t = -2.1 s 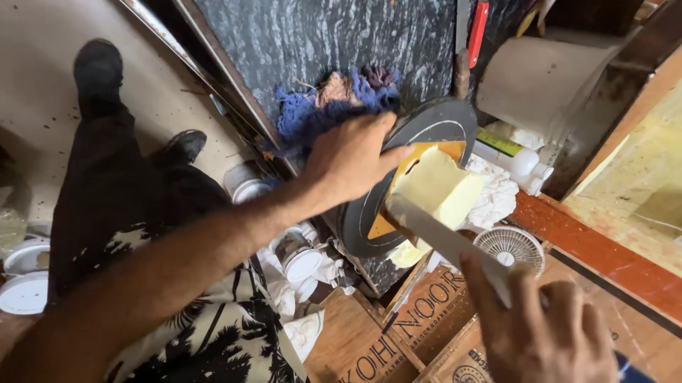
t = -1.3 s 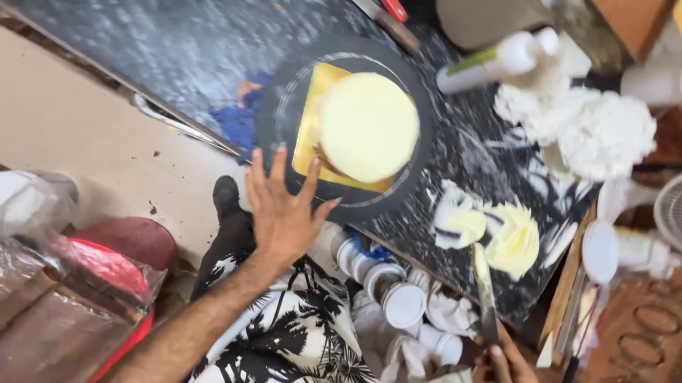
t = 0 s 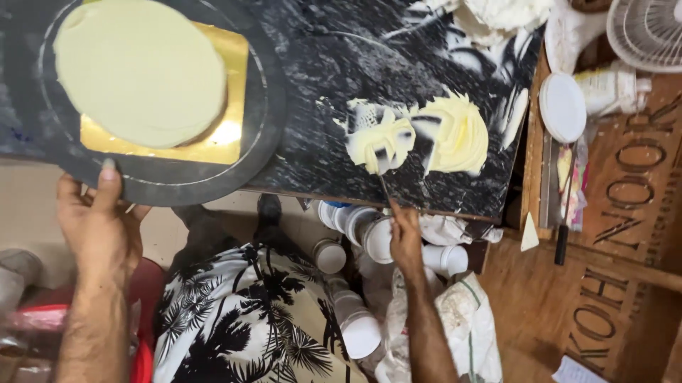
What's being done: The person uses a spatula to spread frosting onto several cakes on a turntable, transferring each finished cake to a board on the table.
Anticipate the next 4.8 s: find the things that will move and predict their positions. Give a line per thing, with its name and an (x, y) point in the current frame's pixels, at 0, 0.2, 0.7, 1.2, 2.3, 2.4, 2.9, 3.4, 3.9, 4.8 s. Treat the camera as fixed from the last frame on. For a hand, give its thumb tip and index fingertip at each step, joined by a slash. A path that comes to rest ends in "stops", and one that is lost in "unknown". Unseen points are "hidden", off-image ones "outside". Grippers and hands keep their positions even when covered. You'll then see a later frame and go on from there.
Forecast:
blue-handled icing spatula: (387, 196) (373, 215) (351, 76) (135, 71) (148, 72) (192, 113) (426, 180) (388, 196) (398, 199) (238, 81)
round black turntable: (144, 85) (157, 88) (145, 101) (156, 89) (112, 61) (132, 67) (209, 93) (159, 97) (179, 90) (195, 113)
round frosted cake on gold board: (144, 74) (167, 74) (167, 96) (168, 80) (121, 48) (145, 55) (231, 87) (147, 87) (178, 76) (219, 107)
left hand: (108, 168)/(94, 160) (118, 169)/(95, 162) (139, 169)/(143, 158) (156, 146)/(154, 139) (84, 45)/(102, 73) (88, 31)/(108, 58) (97, 69)/(83, 72) (147, 178)/(104, 165) (153, 157)/(113, 136) (194, 182)/(188, 173)
right hand: (393, 218)/(393, 199) (378, 223)/(374, 205) (425, 104)/(382, 45) (141, 60)/(124, 65) (156, 68)/(140, 61) (210, 113)/(183, 102) (432, 207)/(439, 190) (380, 205)/(392, 197) (400, 220)/(402, 203) (288, 90)/(243, 76)

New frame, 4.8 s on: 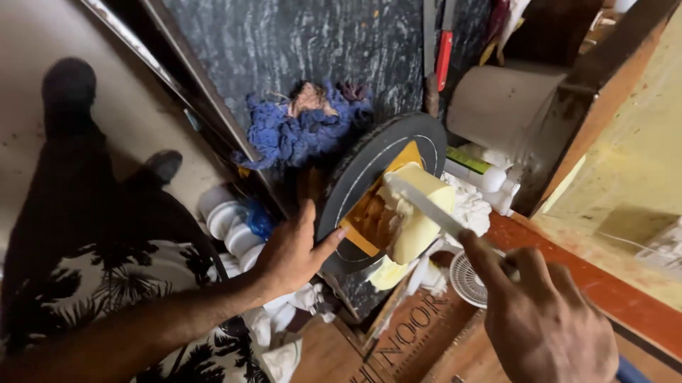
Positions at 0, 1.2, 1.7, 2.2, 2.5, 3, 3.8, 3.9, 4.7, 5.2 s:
blue-handled icing spatula: (460, 232) (451, 323) (360, 300) (378, 304) (380, 286) (380, 288) (496, 295) (497, 273) (463, 193) (429, 305)
round black turntable: (382, 191) (395, 190) (344, 151) (342, 128) (346, 139) (347, 127) (372, 175) (382, 180) (391, 182) (388, 193)
round frosted cake on gold board: (410, 211) (419, 209) (351, 151) (349, 124) (354, 133) (361, 123) (399, 195) (408, 198) (410, 206) (410, 214)
left hand: (342, 231)/(320, 207) (386, 164)/(366, 146) (334, 160)/(314, 133) (317, 162)/(308, 141) (335, 169)/(306, 143) (334, 164)/(302, 130) (349, 227)/(342, 220) (351, 225)/(343, 219) (351, 222)/(341, 197) (391, 165)/(375, 139)
right hand: (511, 285)/(469, 236) (470, 371)/(470, 345) (343, 327)/(359, 309) (371, 313)/(379, 304) (360, 299)/(381, 290) (367, 308)/(377, 296) (507, 329)/(505, 299) (525, 313)/(519, 278) (509, 238)/(481, 200) (466, 343)/(444, 313)

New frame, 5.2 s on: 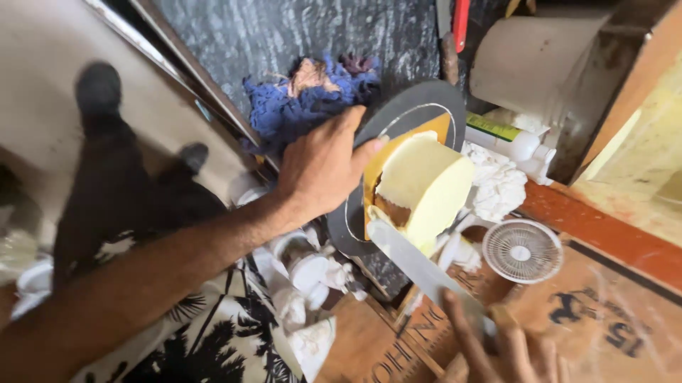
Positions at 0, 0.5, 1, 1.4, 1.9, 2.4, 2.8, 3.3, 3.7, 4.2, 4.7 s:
blue-handled icing spatula: (448, 292) (444, 276) (422, 265) (425, 271) (513, 316) (511, 200) (519, 194) (488, 218) (492, 213) (502, 197) (512, 192)
round black turntable: (396, 168) (398, 194) (393, 197) (393, 197) (398, 182) (425, 184) (427, 177) (423, 171) (428, 161) (434, 167) (436, 172)
round frosted cake on gold board: (422, 189) (416, 201) (398, 199) (398, 199) (428, 194) (450, 202) (449, 196) (443, 188) (448, 174) (453, 183) (457, 187)
left hand: (380, 141)/(361, 112) (367, 267)/(357, 257) (407, 360)/(403, 342) (424, 361)/(419, 336) (368, 246)/(361, 228) (390, 231)/(377, 210) (389, 228)/(372, 210) (383, 213)/(366, 193) (388, 177)/(374, 160) (390, 203)/(377, 177) (389, 221)/(376, 208)
right hand: (493, 333)/(463, 301) (433, 290)/(441, 279) (419, 282)/(426, 270) (418, 289)/(425, 276) (522, 338)/(521, 307) (574, 256)/(527, 213) (567, 231)/(529, 202) (530, 238)/(503, 211) (542, 236)/(500, 207) (553, 224)/(512, 196) (557, 226)/(522, 195)

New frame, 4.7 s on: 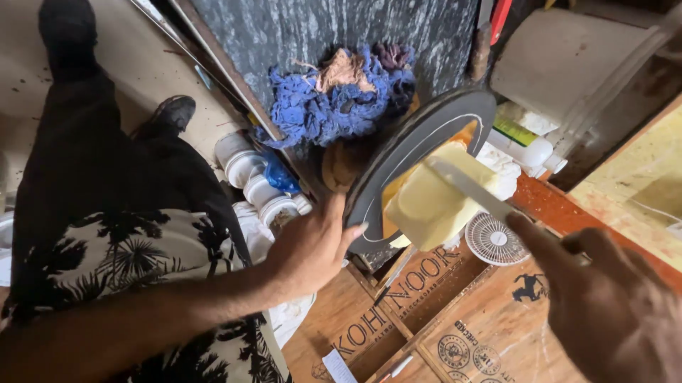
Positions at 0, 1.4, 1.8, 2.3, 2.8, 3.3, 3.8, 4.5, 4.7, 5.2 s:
blue-handled icing spatula: (501, 211) (462, 274) (390, 273) (352, 222) (369, 232) (375, 263) (365, 272) (358, 283) (402, 256) (370, 259)
round black turntable: (418, 172) (391, 183) (390, 160) (380, 141) (390, 143) (379, 108) (397, 131) (406, 139) (397, 143) (382, 113)
round frosted cake on gold board: (439, 194) (413, 199) (403, 165) (393, 145) (407, 147) (395, 111) (422, 139) (427, 152) (419, 153) (398, 116)
left hand: (357, 225)/(343, 208) (357, 191)/(345, 163) (358, 207)/(345, 175) (335, 201)/(314, 168) (345, 173)/(328, 145) (391, 78)/(360, 52) (328, 263)/(327, 225) (346, 225)/(334, 199) (346, 206)/(333, 186) (386, 77)/(365, 66)
right hand: (544, 257)/(511, 216) (436, 310)/(455, 295) (368, 303)/(383, 292) (347, 242)/(357, 225) (345, 251)/(359, 239) (365, 287)/(372, 265) (358, 296)/(374, 267) (356, 310)/(369, 282) (374, 278)/(387, 266) (354, 290)/(369, 262)

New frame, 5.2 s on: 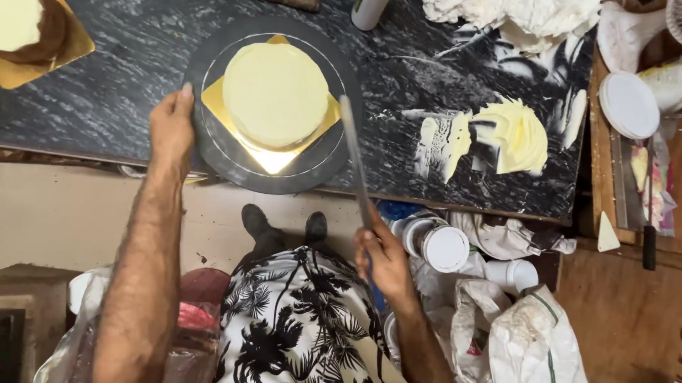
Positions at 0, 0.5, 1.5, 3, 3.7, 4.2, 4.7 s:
blue-handled icing spatula: (363, 202) (338, 205) (423, 189) (404, 115) (411, 95) hidden hidden
round black turntable: (274, 104) (271, 99) (273, 99) (283, 99) (302, 101) stops
round frosted cake on gold board: (275, 96) (275, 83) (266, 86) (272, 86) (188, 77) outside outside
left hand: (185, 95)/(197, 100) (272, 210)/(267, 195) (282, 205)/(267, 184) (270, 148)/(240, 139) (194, 135)/(204, 124) outside outside
right hand: (366, 238)/(372, 207) (338, 234)/(342, 204) (416, 224)/(425, 196) (373, 136)/(378, 131) (367, 119)/(360, 113) unknown

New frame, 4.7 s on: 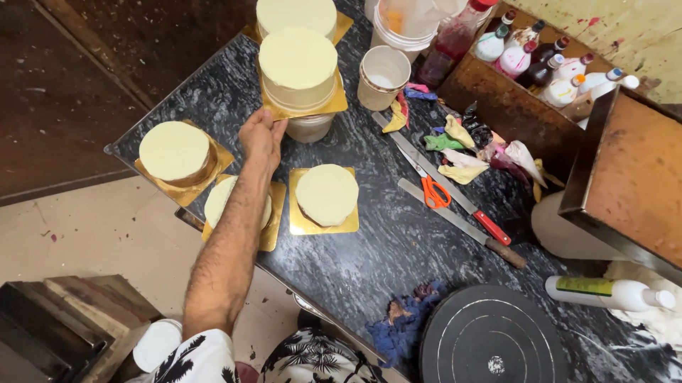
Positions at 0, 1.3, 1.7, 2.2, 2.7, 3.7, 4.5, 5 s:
blue-handled icing spatula: hidden (395, 239) (462, 371) outside outside outside outside outside
round black turntable: (494, 356) (494, 356) (494, 356) (494, 356) (494, 356) (439, 327) (434, 318) (453, 337)
round frosted cake on gold board: (299, 69) (292, 116) (292, 116) hidden hidden hidden hidden hidden
round frosted cake on gold board: (326, 197) (338, 219) (340, 221) (449, 370) (466, 359) (429, 310) (433, 303) (457, 339)
left hand: (265, 112)/(271, 106) (318, 261)/(308, 240) (302, 274)/(292, 247) outside/(379, 348) outside/(387, 339) (356, 342)/(334, 323) (350, 311)/(334, 302) outside/(389, 355)

